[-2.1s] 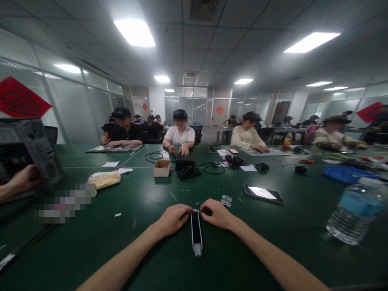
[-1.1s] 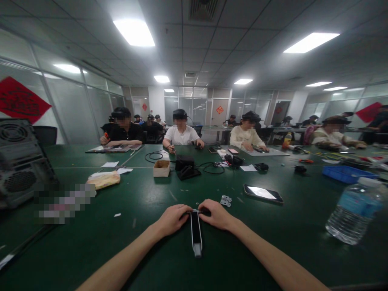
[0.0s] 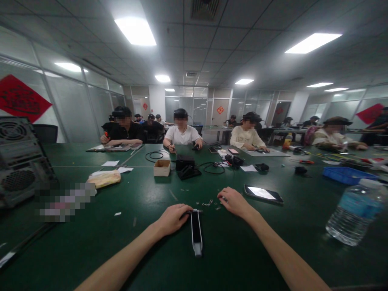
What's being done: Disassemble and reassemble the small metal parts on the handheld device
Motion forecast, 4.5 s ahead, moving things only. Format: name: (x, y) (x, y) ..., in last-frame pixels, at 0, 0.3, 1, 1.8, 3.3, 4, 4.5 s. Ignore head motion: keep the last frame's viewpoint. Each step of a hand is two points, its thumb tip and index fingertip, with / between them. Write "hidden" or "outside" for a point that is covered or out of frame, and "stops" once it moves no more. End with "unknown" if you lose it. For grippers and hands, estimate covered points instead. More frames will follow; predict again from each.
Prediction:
left hand: (187, 216)/(194, 212) (187, 216)/(193, 212) (187, 216)/(194, 212) (186, 216)/(193, 212) (193, 214)/(195, 214) (186, 211)/(187, 212) (184, 209)/(185, 210)
right hand: (221, 198)/(218, 199) (220, 205)/(219, 207) (220, 207)/(219, 209) (220, 205)/(218, 207) (197, 213)/(196, 212) (203, 210)/(200, 212) (203, 213)/(201, 212)

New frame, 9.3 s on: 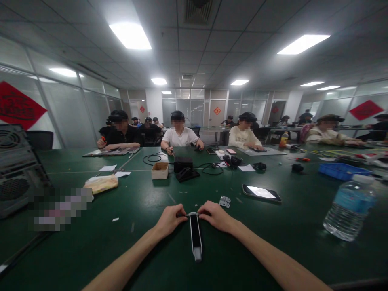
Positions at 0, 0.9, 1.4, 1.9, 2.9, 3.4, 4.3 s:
right hand: (200, 217)/(198, 215) (201, 219)/(198, 214) (217, 198)/(216, 199) (217, 205)/(214, 205) (216, 204)/(215, 206) (208, 204)/(207, 207) (196, 218)/(194, 220)

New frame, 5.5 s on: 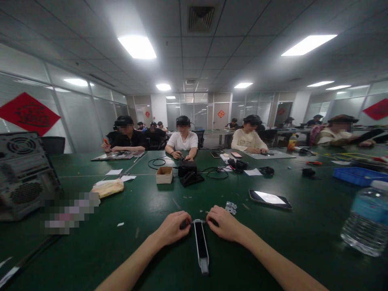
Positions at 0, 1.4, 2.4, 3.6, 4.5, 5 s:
white and black handheld device: (201, 246) (202, 245) (202, 245) (216, 243) (218, 244) (214, 247)
left hand: (188, 227)/(191, 225) (189, 226)/(190, 224) (189, 226)/(191, 224) (194, 233)/(199, 233) (197, 236)/(201, 236) (196, 228)/(198, 227)

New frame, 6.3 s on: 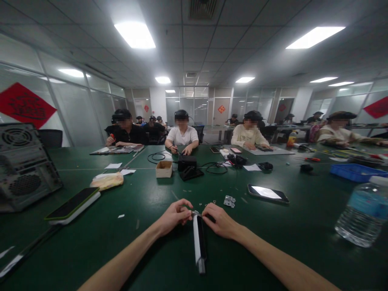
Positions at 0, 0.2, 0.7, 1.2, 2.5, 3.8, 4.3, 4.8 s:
white and black handheld device: (199, 242) (194, 237) (192, 234) (199, 235) stops
left hand: (193, 213)/(192, 208) (191, 210)/(189, 209) (191, 212)/(190, 213) (192, 217)/(192, 214) (191, 216)/(192, 215) (195, 218)/(197, 217) (194, 217)/(197, 216) (192, 214)/(195, 212)
right hand: (205, 218)/(203, 219) (205, 218)/(203, 219) (204, 217)/(204, 218) (206, 215)/(205, 217) (221, 202)/(217, 201) (200, 216)/(200, 217) (201, 217)/(199, 218) (200, 222)/(195, 216)

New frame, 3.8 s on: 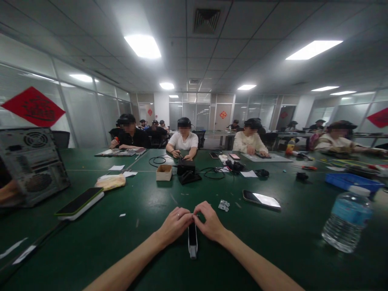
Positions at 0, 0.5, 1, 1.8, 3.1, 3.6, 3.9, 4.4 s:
left hand: (191, 219)/(193, 219) (190, 218)/(192, 217) (188, 215)/(191, 214) (182, 218)/(185, 217) (183, 211)/(184, 210) (178, 207)/(179, 198) (178, 206)/(179, 199) (166, 223)/(168, 214)
right hand: (195, 217)/(195, 218) (195, 218)/(193, 219) (195, 222)/(190, 217) (204, 217)/(201, 217) (212, 205)/(208, 202) (216, 202)/(216, 194) (214, 201)/(215, 195) (225, 217)/(228, 201)

